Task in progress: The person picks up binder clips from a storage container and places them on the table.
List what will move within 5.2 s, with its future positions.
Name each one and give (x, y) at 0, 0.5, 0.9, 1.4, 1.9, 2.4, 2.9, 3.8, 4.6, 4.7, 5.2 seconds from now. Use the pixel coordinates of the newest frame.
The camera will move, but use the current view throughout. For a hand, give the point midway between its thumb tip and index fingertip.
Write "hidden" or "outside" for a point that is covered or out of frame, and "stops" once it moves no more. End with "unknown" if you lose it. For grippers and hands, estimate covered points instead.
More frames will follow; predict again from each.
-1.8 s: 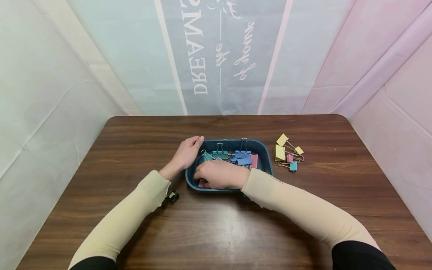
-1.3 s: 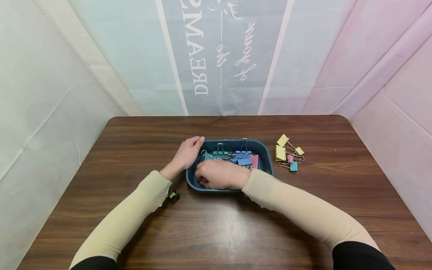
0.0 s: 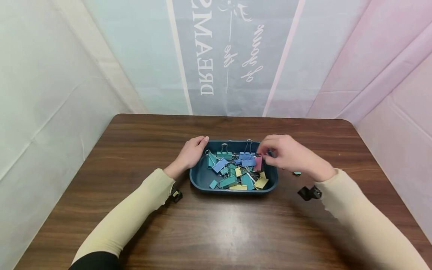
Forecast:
small pink binder clip: (264, 155) (291, 147) (298, 146) (300, 146) (302, 146) stops
small teal binder clip: (213, 184) (213, 184) (213, 184) (213, 184) (213, 184) (213, 184) (213, 184) (212, 183) (242, 163) (246, 161) (266, 148)
right hand: (265, 157) (297, 148) (302, 146) (300, 145) (271, 153) (234, 176) (211, 186) (214, 188) (223, 173) (228, 170) (269, 148)

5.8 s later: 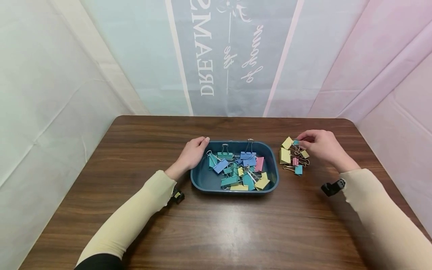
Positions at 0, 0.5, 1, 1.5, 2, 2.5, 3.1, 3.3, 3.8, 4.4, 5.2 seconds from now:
large teal binder clip: (213, 161) (213, 161) (213, 161) (213, 161) (213, 161) (213, 161) (213, 161) (211, 162) (211, 165) (212, 163) (233, 146)
right hand: (303, 143) (304, 145) (304, 144) (282, 141) (242, 141) (219, 142) (212, 161) (211, 164) (212, 167) (211, 164) (233, 150)

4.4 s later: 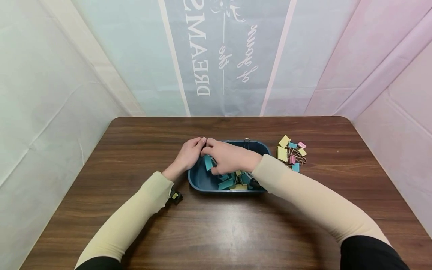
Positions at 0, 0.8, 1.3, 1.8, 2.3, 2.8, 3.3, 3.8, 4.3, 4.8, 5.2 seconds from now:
large teal binder clip: (209, 163) (229, 146) (259, 133) (281, 134) (289, 144) (290, 148) stops
large teal binder clip: (226, 184) (226, 184) (226, 184) (226, 184) (226, 184) (226, 184) (226, 184) (226, 184) (226, 184) (212, 184) (212, 182)
right hand: (208, 164) (229, 150) (260, 135) (283, 135) (292, 145) (291, 150) (285, 145) (251, 161) (220, 185) (216, 187) (215, 185)

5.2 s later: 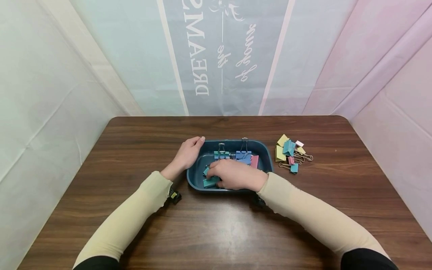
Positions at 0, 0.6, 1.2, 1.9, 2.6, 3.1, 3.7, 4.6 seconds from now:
large teal binder clip: (211, 181) (212, 183) (225, 168) (284, 138) (287, 149) (292, 156) (304, 153) (304, 153)
right hand: (214, 184) (216, 181) (235, 165) (295, 137) (299, 147) (294, 148) (259, 162) (224, 179)

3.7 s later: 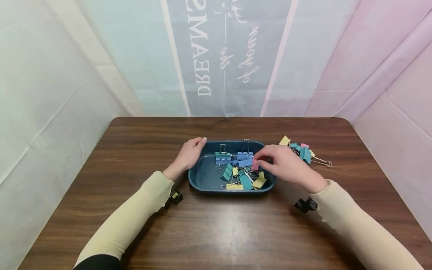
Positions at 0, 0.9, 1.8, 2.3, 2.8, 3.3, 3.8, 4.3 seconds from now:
medium teal binder clip: (227, 173) (224, 174) (224, 173) (237, 162) (274, 149) (287, 157) (290, 158) (295, 156)
right hand: (261, 163) (226, 180) (224, 175) (240, 165) (279, 151) (293, 159) (296, 156) (297, 148)

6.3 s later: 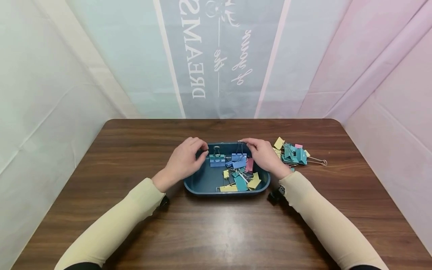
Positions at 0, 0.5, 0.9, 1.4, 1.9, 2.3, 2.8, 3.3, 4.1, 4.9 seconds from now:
large blue binder clip: (217, 163) (217, 163) (218, 162) (218, 164) (214, 160) (195, 147) (172, 152) (173, 157) stops
left hand: (210, 152) (215, 164) (216, 164) (217, 163) (213, 158) (191, 145) (168, 151) (168, 156) (181, 148) (218, 154)

